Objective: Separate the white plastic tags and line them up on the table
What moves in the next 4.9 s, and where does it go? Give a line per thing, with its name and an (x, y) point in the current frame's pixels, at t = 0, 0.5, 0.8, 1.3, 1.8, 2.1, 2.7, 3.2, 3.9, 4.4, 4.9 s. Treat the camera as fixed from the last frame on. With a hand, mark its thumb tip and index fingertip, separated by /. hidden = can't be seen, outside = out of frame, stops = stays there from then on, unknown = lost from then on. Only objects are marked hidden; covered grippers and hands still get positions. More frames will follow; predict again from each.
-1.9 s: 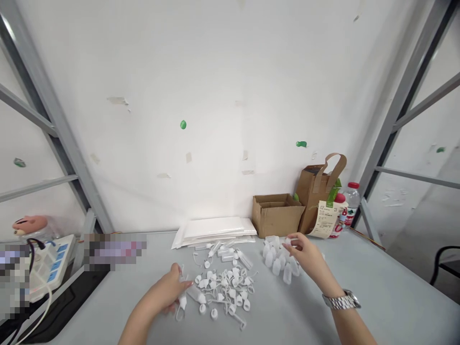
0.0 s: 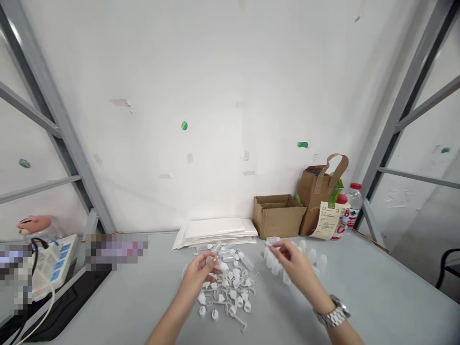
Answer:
translucent plastic bottle: (213, 262) (225, 274) (225, 273) (226, 268) (232, 276) (233, 277) (232, 276) (236, 277) (233, 275) (234, 275) (231, 267)
white plastic cap with tag: (224, 266) (231, 279) (232, 277) (237, 269) (242, 279) (242, 277) (241, 276) (232, 276) (228, 274) (228, 274) (221, 266)
left hand: (218, 256)/(216, 257) (227, 263)/(224, 269) (225, 259)/(223, 265) (230, 270)/(228, 263) (232, 279)/(235, 276) (234, 279)/(233, 282) (232, 275)/(232, 280) (233, 267)/(226, 284) (229, 263)/(223, 277) (232, 265)/(222, 280) (224, 261)/(218, 264)
right hand: (271, 249)/(272, 253) (238, 278)/(244, 296) (241, 277)/(243, 293) (246, 267)/(240, 264) (242, 266)/(246, 286) (242, 268)/(247, 285) (241, 275)/(240, 280) (243, 277)/(239, 279) (238, 277)/(237, 284) (244, 265)/(247, 284) (242, 269)/(236, 274)

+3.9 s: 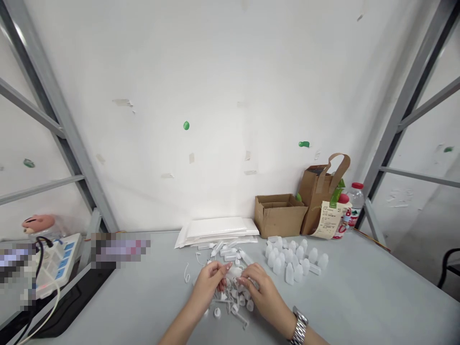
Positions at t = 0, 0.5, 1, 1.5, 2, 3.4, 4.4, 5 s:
translucent plastic bottle: (235, 273) (236, 273) (233, 266) (250, 260) (287, 273) hidden (286, 273) (286, 273)
translucent plastic bottle: (217, 247) (217, 247) (217, 247) (217, 247) (217, 250) (250, 268) (239, 278) (238, 277)
white plastic cap with tag: (230, 272) (230, 272) (223, 265) (222, 261) hidden hidden hidden hidden
left hand: (231, 261)/(225, 275) (234, 263)/(224, 279) (226, 260)/(220, 263) (225, 263)/(226, 257) (216, 259)/(216, 259) (240, 280)/(235, 283) (235, 272)/(230, 287) (236, 272)/(234, 285)
right hand: (240, 275)/(239, 283) (246, 264)/(249, 283) (244, 268)/(238, 273) (257, 259)/(256, 263) (292, 269)/(289, 274) (254, 257)/(256, 267) (244, 269)/(240, 279) (243, 271)/(237, 279)

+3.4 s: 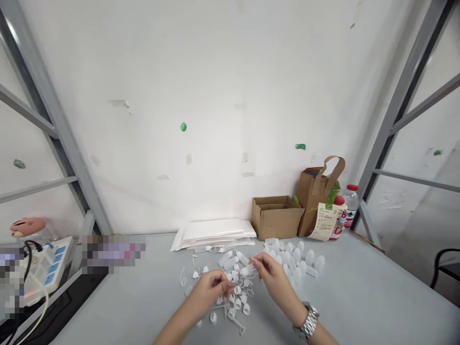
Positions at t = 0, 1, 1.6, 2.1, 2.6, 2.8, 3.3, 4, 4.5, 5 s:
translucent plastic bottle: (247, 271) (236, 281) (235, 280) (237, 280) (235, 280) (237, 281) (240, 282) (239, 283) (243, 277) (246, 268)
white plastic cap with tag: (236, 277) (231, 280) (229, 277) (230, 277) (228, 277) (231, 278) (230, 277) (229, 279) (225, 281) (225, 276)
left hand: (237, 284)/(232, 287) (232, 275)/(227, 290) (233, 275)/(231, 288) (232, 275)/(227, 292) (233, 275)/(230, 283) (234, 276)/(228, 287) (233, 270)/(226, 288) (230, 269)/(223, 291) (227, 270)/(214, 291) (229, 275)/(225, 277)
right hand: (251, 259)/(253, 270) (241, 272)/(237, 282) (240, 274)/(234, 282) (241, 278)/(234, 275) (238, 274)/(231, 273) (239, 278)/(232, 279) (237, 283)/(233, 278) (241, 286)/(234, 280) (253, 277)/(237, 274) (250, 272)/(242, 262)

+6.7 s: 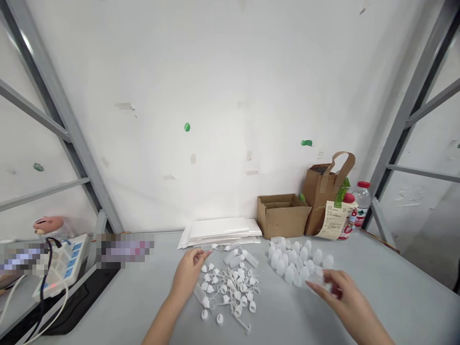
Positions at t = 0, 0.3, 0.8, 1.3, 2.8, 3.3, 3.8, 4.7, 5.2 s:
translucent plastic bottle: (199, 292) (197, 293) (202, 282) (208, 274) (231, 277) (231, 276) (231, 274) (229, 268) (231, 273)
white plastic cap with tag: (206, 302) (206, 301) (211, 284) (219, 277) (241, 277) (241, 276) (242, 274) (239, 269) (244, 267)
left hand: (209, 253)/(208, 259) (201, 306)/(202, 288) (205, 286)/(206, 283) (214, 278)/(214, 274) (236, 282)/(234, 277) (234, 279)/(235, 276) (233, 277)/(234, 275) (231, 267)/(230, 267) (229, 264)/(227, 269)
right hand: (311, 280)/(316, 278) (325, 287)/(331, 292) (288, 271)/(288, 262) (240, 269)/(242, 282) (242, 268)/(247, 287) (242, 268)/(245, 288) (240, 272)/(242, 278) (242, 268)/(237, 270) (251, 259)/(251, 275)

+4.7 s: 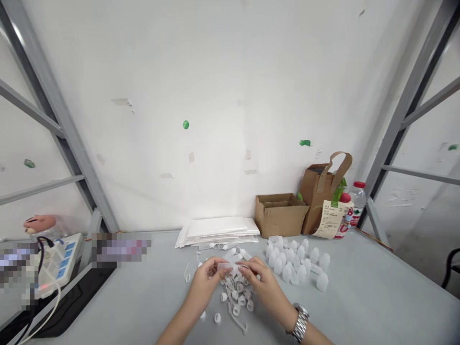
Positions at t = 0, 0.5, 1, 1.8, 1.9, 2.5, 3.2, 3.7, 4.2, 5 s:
translucent plastic bottle: (228, 267) (229, 272) (226, 261) (262, 247) stops
translucent plastic bottle: (247, 256) (247, 256) (247, 256) (247, 256) (247, 256) (248, 258) (237, 268) (245, 255) (235, 266) (235, 268)
white plastic cap with tag: (243, 251) (243, 251) (243, 251) (243, 251) (243, 251) (241, 254) (229, 267) (237, 256) (226, 267) (227, 270)
left hand: (230, 266)/(229, 266) (227, 263)/(226, 268) (226, 264)/(222, 258) (215, 257)/(210, 242) (213, 257)/(208, 241) (218, 261)/(222, 255) (227, 266)/(226, 275) (207, 251)/(207, 262) (221, 261)/(220, 278) (213, 255)/(216, 261)
right hand: (240, 267)/(236, 268) (250, 258)/(249, 274) (243, 265)/(237, 259) (260, 238)/(264, 245) (259, 238)/(263, 244) (250, 261)/(249, 261) (242, 257)/(242, 271) (252, 249)/(252, 262) (244, 256)/(243, 270) (241, 258)/(244, 274)

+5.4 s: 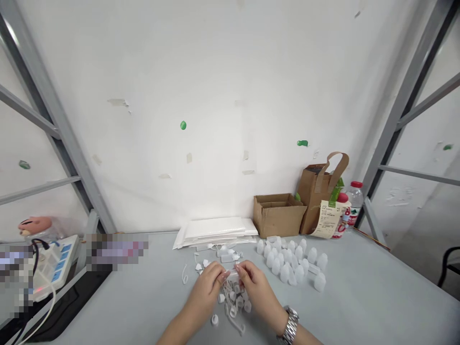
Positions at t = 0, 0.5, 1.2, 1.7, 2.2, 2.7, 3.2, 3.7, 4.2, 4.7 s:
translucent plastic bottle: (233, 276) (231, 274) (232, 274) (239, 265) (238, 268) (245, 263) (273, 240) (266, 248) (264, 255) (262, 259)
white plastic cap with tag: (227, 275) (224, 274) (225, 273) (232, 263) (228, 271) (225, 277) hidden hidden hidden hidden
left hand: (226, 269)/(226, 286) (222, 265)/(220, 284) (225, 265)/(221, 283) (221, 263)/(217, 281) (226, 269)/(227, 282) (228, 268)/(226, 284) (223, 265)/(224, 257) (225, 266)/(228, 263) (224, 265)/(222, 264) (212, 263)/(216, 258)
right hand: (237, 265)/(237, 278) (236, 270)/(234, 274) (234, 273)/(228, 275) (246, 269)/(239, 265) (240, 273)/(236, 268) (253, 260)/(240, 260) (268, 238)/(268, 234) (260, 245)/(261, 244) (260, 249)/(261, 254) (260, 247)/(261, 248)

